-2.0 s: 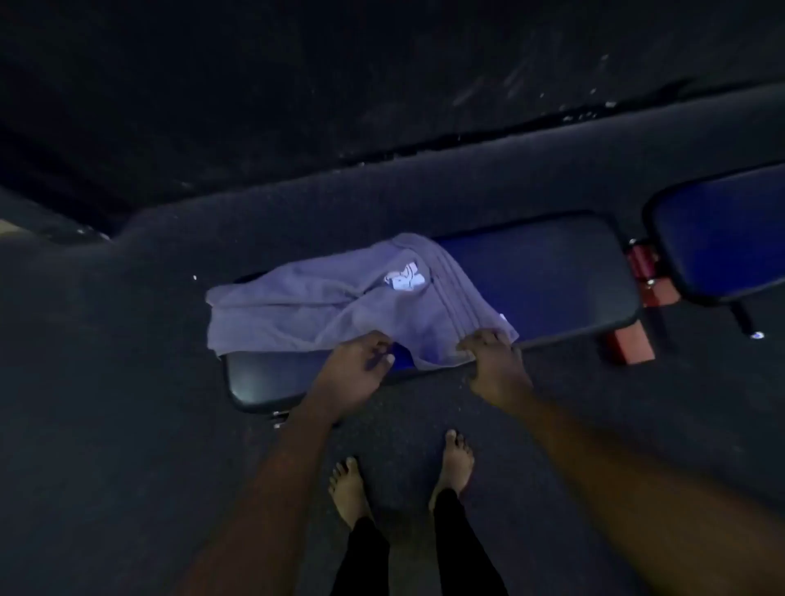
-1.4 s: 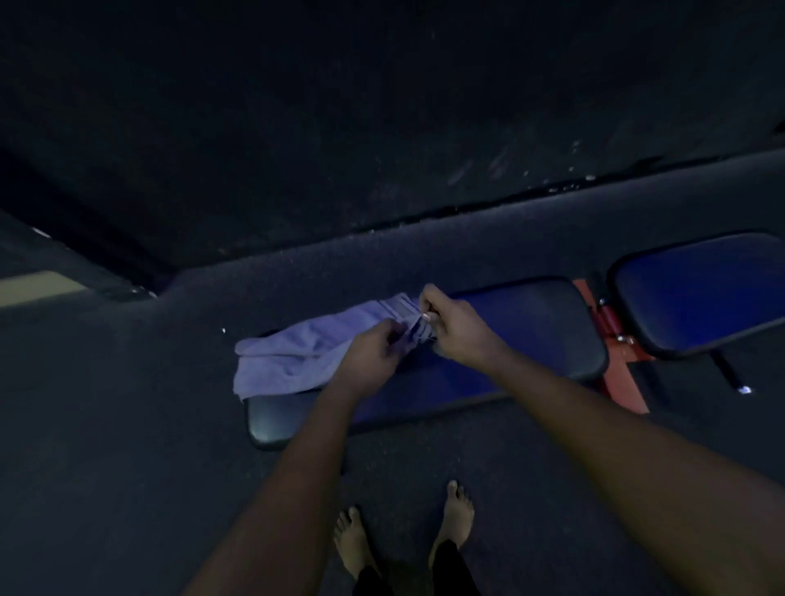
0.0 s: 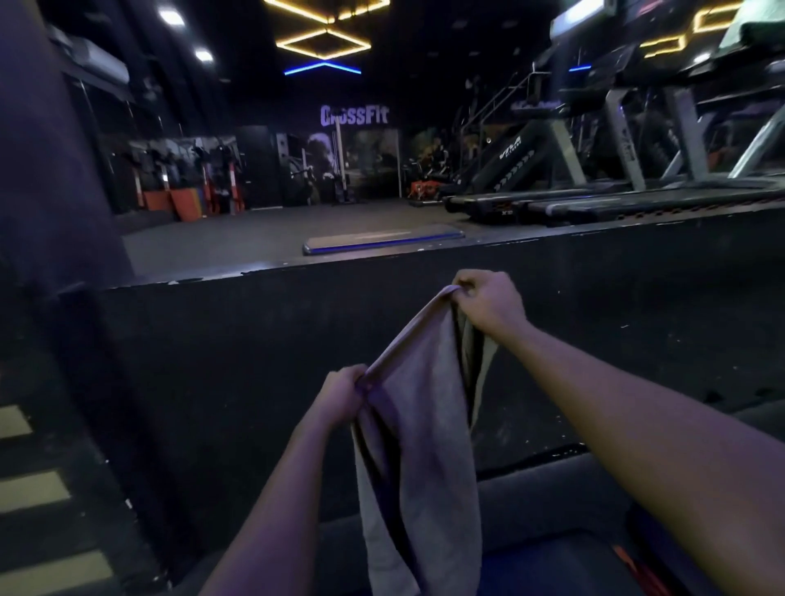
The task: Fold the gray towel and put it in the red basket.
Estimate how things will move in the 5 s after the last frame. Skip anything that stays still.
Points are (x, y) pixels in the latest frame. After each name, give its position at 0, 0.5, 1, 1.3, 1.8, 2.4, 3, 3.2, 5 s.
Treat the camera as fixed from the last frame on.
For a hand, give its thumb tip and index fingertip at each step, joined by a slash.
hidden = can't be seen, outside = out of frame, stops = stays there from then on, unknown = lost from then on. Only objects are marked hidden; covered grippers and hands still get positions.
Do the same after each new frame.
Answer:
gray towel: (420, 449) (422, 445) (424, 427) (438, 490) (377, 503) (430, 498) (386, 449) (382, 451) outside
left hand: (364, 385)/(373, 390) (382, 358)/(381, 356) (323, 379)/(301, 394) (369, 368)/(366, 370) (387, 372)/(375, 356) (377, 369)/(382, 354) (284, 333)/(292, 312) (274, 369)/(281, 350) outside
right hand: (454, 291)/(453, 292) (446, 308)/(458, 316) (531, 311)/(536, 313) (473, 377)/(468, 378) (400, 384)/(403, 379) (395, 380)/(403, 384) (480, 445)/(494, 422) (506, 404)/(516, 403) outside

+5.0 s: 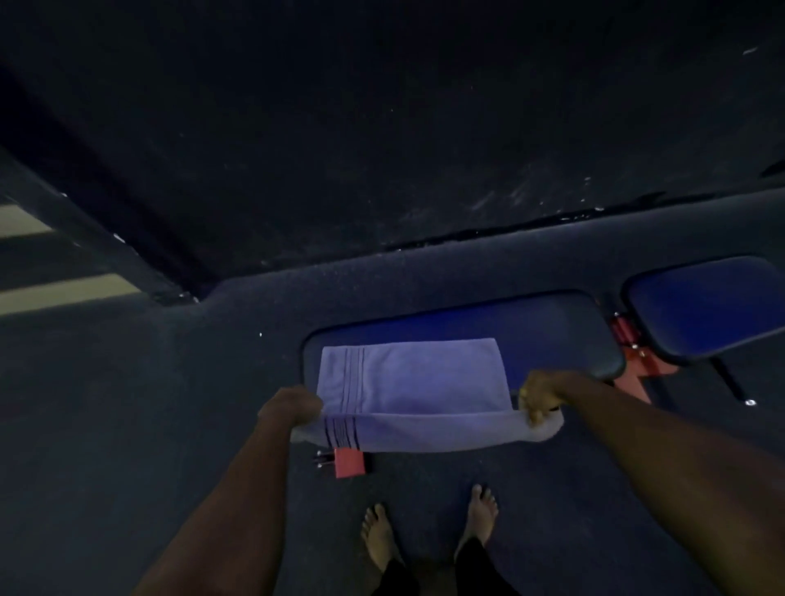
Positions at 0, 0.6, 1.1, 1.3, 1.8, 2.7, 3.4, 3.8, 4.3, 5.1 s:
gray towel: (417, 396) (414, 406) (412, 413) (412, 391) (411, 306) (421, 371) (427, 388) (394, 380) (385, 407) (221, 483)
left hand: (310, 398)/(302, 405) (335, 366)/(338, 365) (331, 386)/(326, 384) (318, 362)/(312, 361) (312, 351)/(316, 340) (349, 413)/(347, 406) (339, 365)/(327, 363) (314, 347)/(330, 361) (335, 372)/(332, 368) outside
right hand: (540, 422)/(532, 415) (492, 363)/(486, 361) (490, 369)/(493, 368) (501, 346)/(501, 344) (525, 320)/(520, 315) (512, 384)/(517, 381) (481, 342)/(491, 351) (333, 373)/(339, 370) (391, 357)/(396, 358) (227, 445)/(213, 441)

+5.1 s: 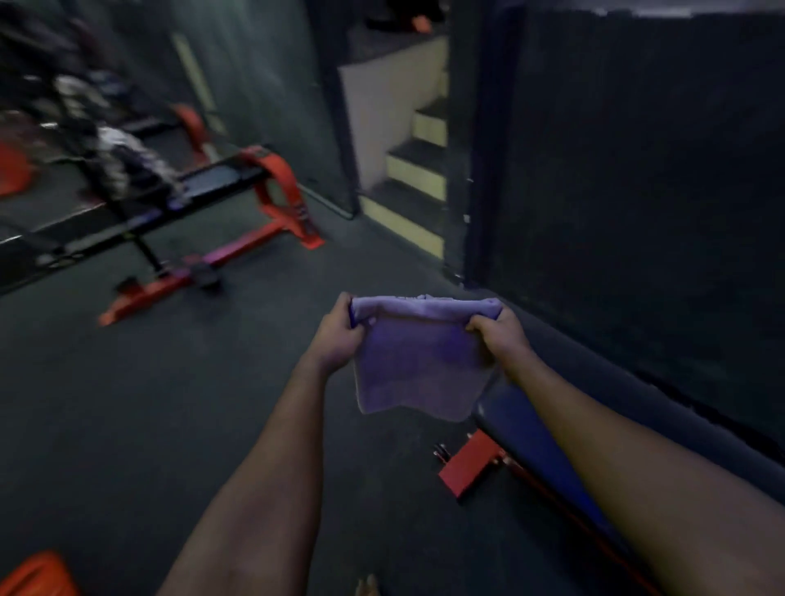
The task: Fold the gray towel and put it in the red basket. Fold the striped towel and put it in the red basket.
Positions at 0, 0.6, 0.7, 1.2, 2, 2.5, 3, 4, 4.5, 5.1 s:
gray towel: (423, 356) outside outside outside outside outside hidden hidden hidden hidden
purple, yellow and white striped towel: (133, 160) (133, 160) (133, 160) (133, 160) (133, 160) (133, 160) (133, 160) (133, 160) (133, 160) (117, 177)
left hand: (367, 323)/(358, 317) outside outside outside outside outside outside outside (34, 131)/(36, 135) (72, 145)/(74, 143)
right hand: (468, 327)/(468, 317) outside outside outside outside outside outside (36, 147)/(34, 146) (82, 129)/(88, 130) (93, 138)/(92, 135)

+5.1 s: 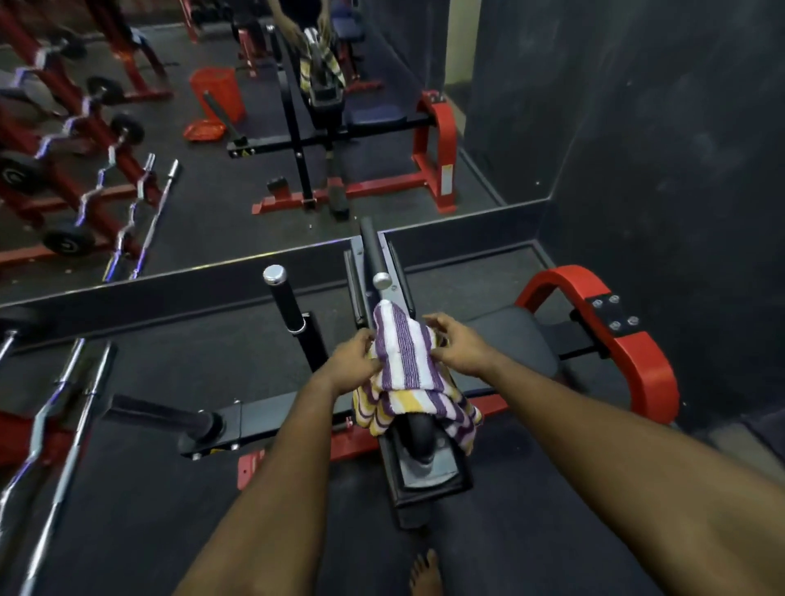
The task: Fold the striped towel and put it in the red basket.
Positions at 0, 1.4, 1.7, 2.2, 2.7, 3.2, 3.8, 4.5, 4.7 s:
purple, yellow and white striped towel: (408, 369) (627, 390) (617, 381) (553, 339) (538, 359) (547, 349) (570, 384) (609, 386) (610, 373)
left hand: (381, 363)/(381, 345) (662, 277)/(645, 261) (629, 232)/(650, 225) (632, 189)/(647, 194) (594, 176)/(590, 174) (604, 202)/(626, 185) (593, 182)/(599, 203) (753, 174)/(719, 176) outside/(780, 111)
right hand: (429, 352)/(423, 327) (749, 256)/(782, 258) (764, 243)/(767, 233) (664, 261)/(695, 247) (589, 291)/(617, 263) (629, 278)/(620, 263) (679, 244)/(677, 246) (741, 203)/outside (672, 283)/(688, 272)

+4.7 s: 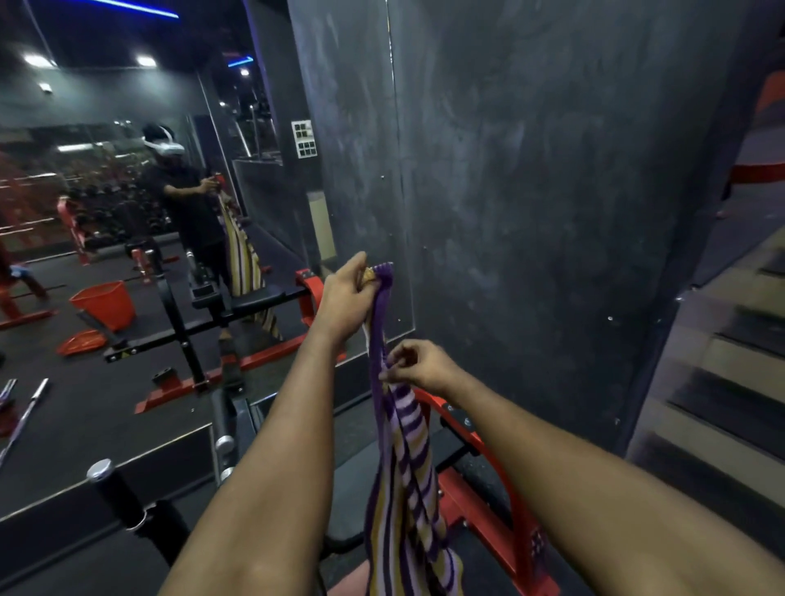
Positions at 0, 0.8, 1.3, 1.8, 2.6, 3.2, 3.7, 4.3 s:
purple, yellow and white striped towel: (405, 461) (349, 422) (331, 420) (376, 436) (363, 443) (379, 435) (393, 428) (373, 412)
left hand: (374, 283)/(364, 285) (337, 216)/(325, 217) (231, 193)/(230, 192) (362, 318)/(364, 303) (364, 315)/(367, 301) (291, 289)/(298, 275) (373, 310)/(375, 303) (255, 304)/(254, 288)
right hand: (381, 381)/(392, 371) (333, 365)/(343, 354) (380, 406)/(392, 406) (362, 295)/(372, 294) (371, 300)/(378, 307) (401, 382)/(408, 384) (382, 327)/(395, 339) (463, 351)/(474, 354)

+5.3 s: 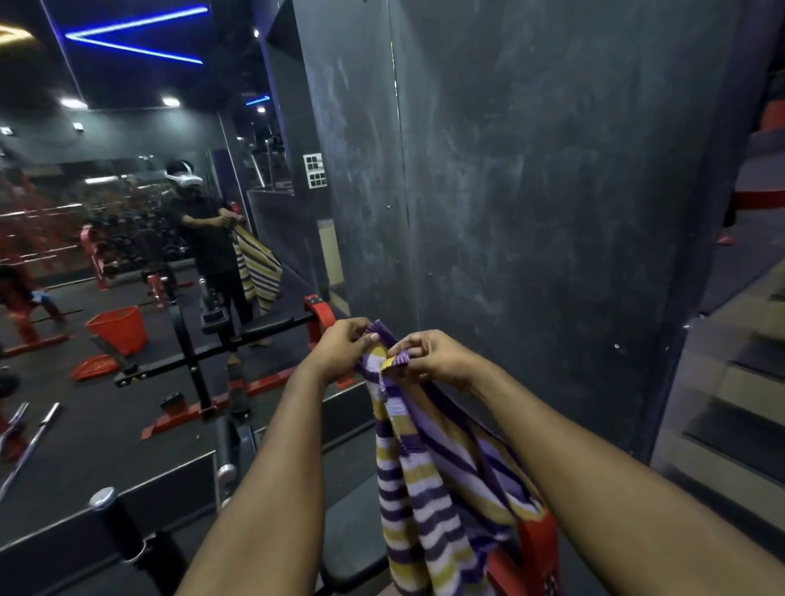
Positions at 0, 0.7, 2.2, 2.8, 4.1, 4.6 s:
purple, yellow and white striped towel: (442, 473) (407, 479) (346, 435) (327, 429) (329, 402) (361, 421)
left hand: (376, 338)/(375, 347) (390, 337)/(399, 352) (262, 222)/(265, 219) (247, 188)/(249, 191) (166, 192)/(150, 177) (167, 256)/(155, 237)
right hand: (399, 369)/(391, 359) (393, 349)/(396, 345) (417, 493)/(398, 486) (300, 533)/(312, 498) (461, 399)/(459, 397) (530, 337)/(537, 340)

